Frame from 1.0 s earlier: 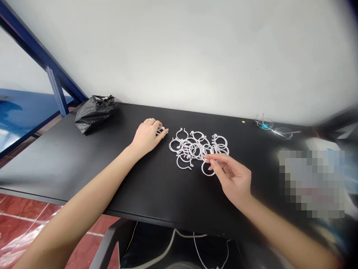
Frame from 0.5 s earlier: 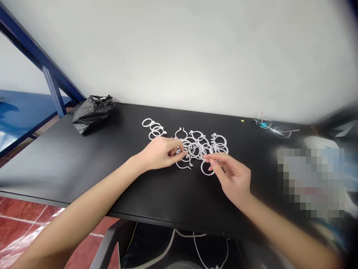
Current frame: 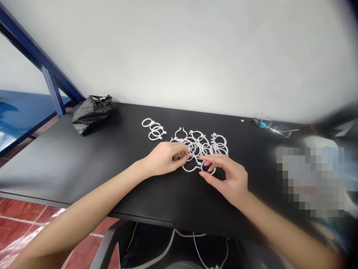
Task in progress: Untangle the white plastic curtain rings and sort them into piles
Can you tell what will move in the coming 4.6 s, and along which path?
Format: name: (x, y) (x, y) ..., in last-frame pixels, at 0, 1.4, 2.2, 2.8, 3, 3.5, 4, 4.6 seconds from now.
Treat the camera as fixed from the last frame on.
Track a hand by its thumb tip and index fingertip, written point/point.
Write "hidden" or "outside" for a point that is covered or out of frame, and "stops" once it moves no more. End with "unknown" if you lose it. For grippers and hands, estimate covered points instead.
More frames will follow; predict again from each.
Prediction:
white plastic curtain ring: (190, 164) (194, 164) (160, 136) (157, 140) stops
white plastic curtain ring: hidden hidden hidden (188, 153) (189, 153) (184, 149) (196, 163) (194, 157)
left hand: (187, 157)/(187, 158) (197, 162)/(192, 167) (172, 131)/(166, 131) (191, 167)/(188, 162) (191, 164)/(187, 161) (191, 149)/(179, 157) (194, 152)/(189, 164) (194, 167)/(189, 157)
right hand: (202, 171)/(201, 160) (206, 170)/(200, 162) (211, 165)/(204, 164) (211, 164)/(204, 161) (212, 163)/(203, 161) (210, 164)/(202, 162) (201, 172)/(201, 157) (200, 169)/(204, 158)

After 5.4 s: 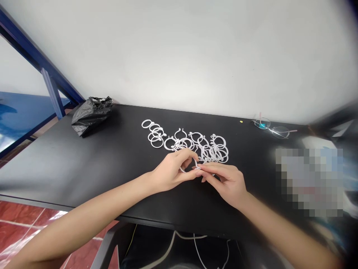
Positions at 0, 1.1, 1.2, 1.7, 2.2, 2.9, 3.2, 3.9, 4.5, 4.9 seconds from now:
white plastic curtain ring: (189, 164) (160, 136) (166, 141) (158, 130) (158, 132) stops
white plastic curtain ring: hidden hidden hidden hidden hidden hidden hidden (188, 142) (198, 134) (209, 146)
tangle of white curtain rings: (202, 147) (202, 147) (202, 147) (202, 147) (202, 147) (208, 153) (214, 156) (226, 162) stops
left hand: (202, 171)/(196, 164) (167, 130)/(167, 128) (171, 139)/(175, 135) (168, 144)/(177, 137) (150, 138)/(164, 132) (197, 158)/(197, 135) (201, 160)/(199, 141) (188, 141)/(194, 143) (199, 141)/(194, 139) (205, 149)/(204, 143)
right hand: (203, 174)/(196, 168) (205, 169)/(202, 164) (205, 169)/(202, 164) (208, 165)/(203, 165) (200, 168)/(195, 157) (205, 156)/(209, 142) (220, 146)/(218, 141) (222, 147)/(218, 145) (221, 149)/(216, 146) (216, 154)/(213, 148)

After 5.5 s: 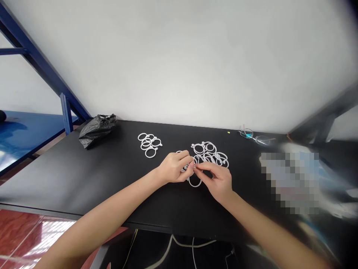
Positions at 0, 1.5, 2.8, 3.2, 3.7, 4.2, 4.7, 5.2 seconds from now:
white plastic curtain ring: (188, 165) (154, 141) stops
white plastic curtain ring: (180, 155) (180, 153) (191, 165) (162, 140) (162, 142) (162, 145) stops
white plastic curtain ring: (179, 167) (179, 167) (179, 167) (179, 167) (179, 167) (180, 166) (187, 160) (191, 165)
left hand: (191, 162)/(190, 167) (178, 147)/(179, 149) (195, 161)/(194, 169) (169, 139)/(163, 140) (173, 151)/(177, 148) (180, 162)/(179, 163) (190, 158)/(190, 160) (193, 162)/(192, 169)
right hand: (195, 169)/(194, 170) (206, 159)/(204, 153) (198, 167)/(196, 169) (208, 158)/(212, 144) (208, 158)/(210, 148) (207, 158)/(208, 150) (197, 168)/(193, 161) (196, 171)/(192, 167)

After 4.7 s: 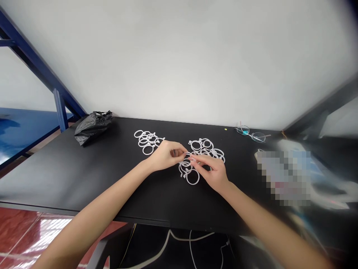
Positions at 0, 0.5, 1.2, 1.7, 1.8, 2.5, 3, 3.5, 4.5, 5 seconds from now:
white plastic curtain ring: (183, 156) (188, 160) (163, 142) (164, 148) stops
white plastic curtain ring: hidden hidden (185, 166) (185, 166) (185, 166) (184, 165) (188, 158) stops
white plastic curtain ring: hidden hidden (187, 161) (187, 161) (187, 161) (188, 161) (193, 156) (195, 152) (200, 155) (201, 152)
left hand: (187, 154)/(187, 156) (190, 158)/(189, 165) (169, 142)/(163, 142) (181, 154)/(180, 156) (183, 162)/(183, 164) (184, 158)/(185, 159) (190, 152)/(188, 151) (189, 148)/(186, 147) (188, 146)/(188, 156) (190, 154)/(189, 160)
right hand: (194, 163)/(190, 157) (193, 166)/(189, 162) (202, 159)/(199, 150) (190, 165)/(190, 162) (190, 165)/(189, 164) (191, 163)/(191, 161) (195, 158)/(195, 151) (190, 167)/(192, 151) (204, 148)/(208, 159) (205, 146)/(209, 155)

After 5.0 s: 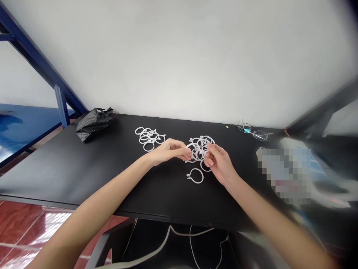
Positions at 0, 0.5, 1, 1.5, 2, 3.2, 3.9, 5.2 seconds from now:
white plastic curtain ring: (191, 154) (192, 156) (179, 144) (185, 155) (189, 159) (158, 138) stops
white plastic curtain ring: (196, 176) (196, 176) (196, 176) (196, 176) (196, 176) (196, 175) (193, 160) (176, 147)
white plastic curtain ring: (202, 149) (208, 144) (198, 155) hidden hidden (196, 154) stops
left hand: (191, 150)/(190, 157) (194, 157)/(191, 166) (183, 133)/(185, 148) (190, 144)/(192, 157) (194, 159)/(191, 160) (170, 136)/(168, 136) (199, 173)/(198, 157) (186, 150)/(179, 145)
right hand: (206, 143)/(210, 152) (207, 143)/(214, 152) (199, 151)/(202, 153) (193, 163)/(192, 156) (193, 162)/(191, 164) (188, 177)/(187, 168) (194, 163)/(196, 161) (200, 153)/(198, 149)

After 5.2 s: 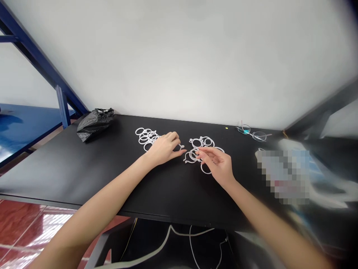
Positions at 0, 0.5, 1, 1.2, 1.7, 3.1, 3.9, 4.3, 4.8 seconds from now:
white plastic curtain ring: (176, 147) (164, 143) (165, 143) (165, 143) (165, 143) (165, 143) (165, 143) hidden hidden
white plastic curtain ring: (190, 157) (190, 157) (190, 157) (188, 156) (185, 155) (194, 154) (190, 155) (168, 139) (167, 139)
left hand: (186, 150)/(179, 146) (172, 141)/(169, 142) (193, 168)/(193, 156) (190, 162)/(188, 158) (186, 158)/(181, 159) (196, 162)/(201, 148) (194, 161)/(198, 151) (171, 140)/(172, 136) (177, 143)/(179, 139)
right hand: (200, 154)/(198, 149) (200, 154)/(197, 154) (195, 158)/(195, 154) (195, 159)/(193, 155) (196, 158)/(193, 155) (199, 157)/(200, 152) (202, 155)/(197, 154) (204, 151)/(201, 147) (198, 156)/(195, 153)

